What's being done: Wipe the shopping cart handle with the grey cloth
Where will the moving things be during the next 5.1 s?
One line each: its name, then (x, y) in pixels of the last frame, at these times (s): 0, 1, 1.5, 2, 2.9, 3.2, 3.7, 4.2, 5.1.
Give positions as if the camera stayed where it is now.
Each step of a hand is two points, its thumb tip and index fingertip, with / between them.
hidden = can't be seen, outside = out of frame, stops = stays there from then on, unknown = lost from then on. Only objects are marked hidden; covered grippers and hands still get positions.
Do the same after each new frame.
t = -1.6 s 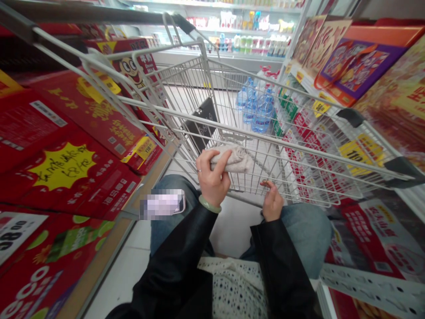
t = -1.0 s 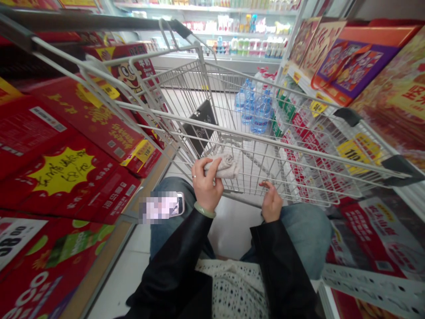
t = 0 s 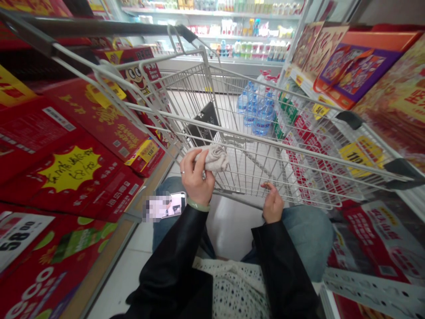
rolled grey cloth: (212, 159) (207, 144) (220, 149) (236, 152) (247, 156) (249, 156) (256, 159) (262, 161) (285, 159)
left hand: (206, 169)/(208, 152) (201, 155)/(204, 134) (211, 160)/(222, 141) (224, 162)/(238, 143) (238, 165)/(254, 149) (241, 165)/(257, 150) (250, 167)/(265, 152) (256, 167)/(272, 155) (274, 166)/(292, 155)

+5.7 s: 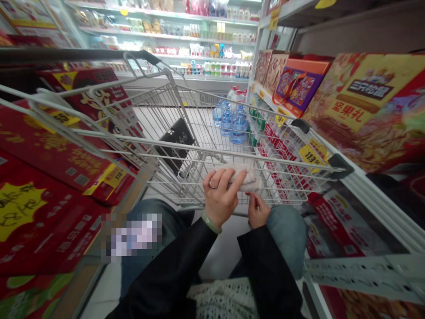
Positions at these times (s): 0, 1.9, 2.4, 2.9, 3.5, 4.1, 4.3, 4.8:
rolled grey cloth: (238, 178) (240, 200) (233, 201) (230, 204) (224, 199) (215, 195) (218, 204) (213, 202)
left hand: (232, 185)/(244, 173) (233, 202)/(243, 196) (227, 204)/(237, 198) (225, 206)/(235, 199) (217, 205)/(227, 194) (208, 203)/(216, 189) (211, 208)/(220, 197) (205, 208)/(213, 195)
right hand: (252, 195)/(249, 193) (267, 199)/(260, 189) (268, 197)/(259, 190) (265, 197)/(260, 190) (263, 197)/(259, 191) (263, 197)/(259, 191) (262, 196)/(259, 191) (258, 195)/(259, 190)

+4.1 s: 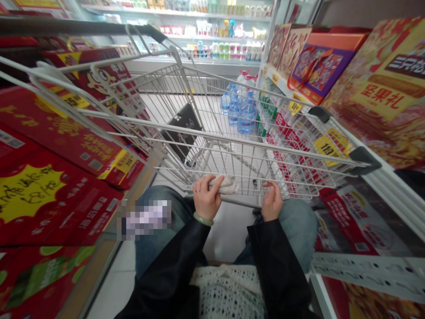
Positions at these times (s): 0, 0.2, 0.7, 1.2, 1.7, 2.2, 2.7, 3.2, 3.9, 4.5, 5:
rolled grey cloth: (222, 185) (225, 194) (219, 192) (215, 191) (212, 192) (209, 188) (170, 170) (69, 135) (71, 120) (111, 119) (102, 115)
left hand: (215, 192)/(223, 179) (217, 197)/(227, 187) (211, 198)/(219, 185) (208, 197)/(215, 183) (206, 198)/(214, 185) (202, 195)/(210, 180) (166, 177)/(160, 164) (92, 150)/(44, 127) (82, 136)/(37, 110) (112, 136)/(101, 113) (96, 133)/(81, 110)
right hand: (272, 189)/(267, 182) (270, 189)/(268, 183) (267, 187)/(267, 182) (266, 187)/(267, 182) (265, 188)/(267, 182) (264, 188)/(267, 182) (260, 186)/(267, 183) (256, 180)/(264, 176) (256, 179)/(273, 168) (217, 180)/(217, 164) (172, 155)/(167, 133)

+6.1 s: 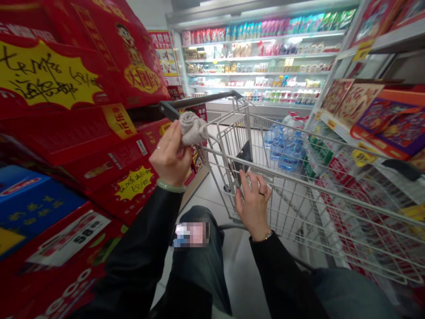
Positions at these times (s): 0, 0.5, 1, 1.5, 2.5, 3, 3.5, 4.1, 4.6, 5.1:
rolled grey cloth: (192, 129) (174, 119) (180, 131) (195, 142) (221, 172) (223, 176) (227, 185) (227, 184) (227, 185) (237, 202)
left hand: (187, 145)/(183, 126) (180, 144)/(173, 121) (187, 155)/(179, 132) (196, 159)/(191, 140) (213, 182)/(217, 167) (216, 186)/(219, 172) (218, 193)/(222, 179) (217, 193)/(222, 180) (219, 195)/(224, 182) (226, 208)/(234, 197)
right hand: (241, 192)/(241, 171) (243, 198)/(243, 177) (244, 199)/(244, 180) (246, 202)/(245, 180) (250, 204)/(246, 181) (248, 204)/(245, 181) (248, 204)/(245, 181) (256, 204)/(247, 182) (261, 207)/(248, 184) (257, 205)/(248, 185)

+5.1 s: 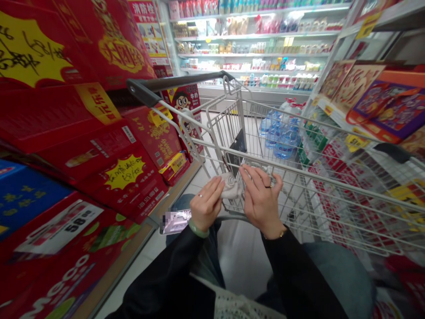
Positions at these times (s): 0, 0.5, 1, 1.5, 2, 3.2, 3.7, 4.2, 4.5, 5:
rolled grey cloth: (229, 186) (234, 192) (236, 193) (238, 205) (239, 209) (212, 172) (217, 178) (215, 174) (219, 189) (219, 194)
left hand: (218, 193)/(226, 181) (225, 201)/(232, 188) (227, 206)/(235, 194) (232, 213)/(240, 201) (230, 216)/(240, 204) (201, 181)/(207, 168) (205, 186)/(213, 173) (206, 186)/(209, 171) (209, 196)/(214, 184) (208, 199)/(213, 188)

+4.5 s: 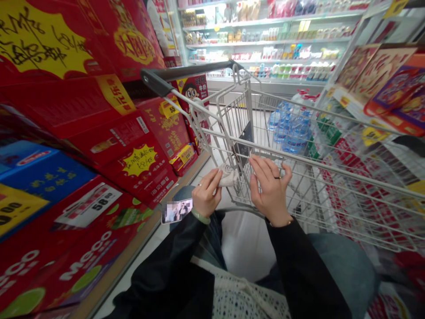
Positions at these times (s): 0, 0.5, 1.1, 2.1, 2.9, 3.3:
rolled grey cloth: (227, 176) (226, 181) (225, 181) (235, 197) (234, 196) (230, 189)
left hand: (217, 183)/(222, 171) (216, 186)/(221, 175) (215, 189)/(220, 177) (223, 204)/(232, 193) (224, 204)/(231, 194) (222, 198)/(228, 186)

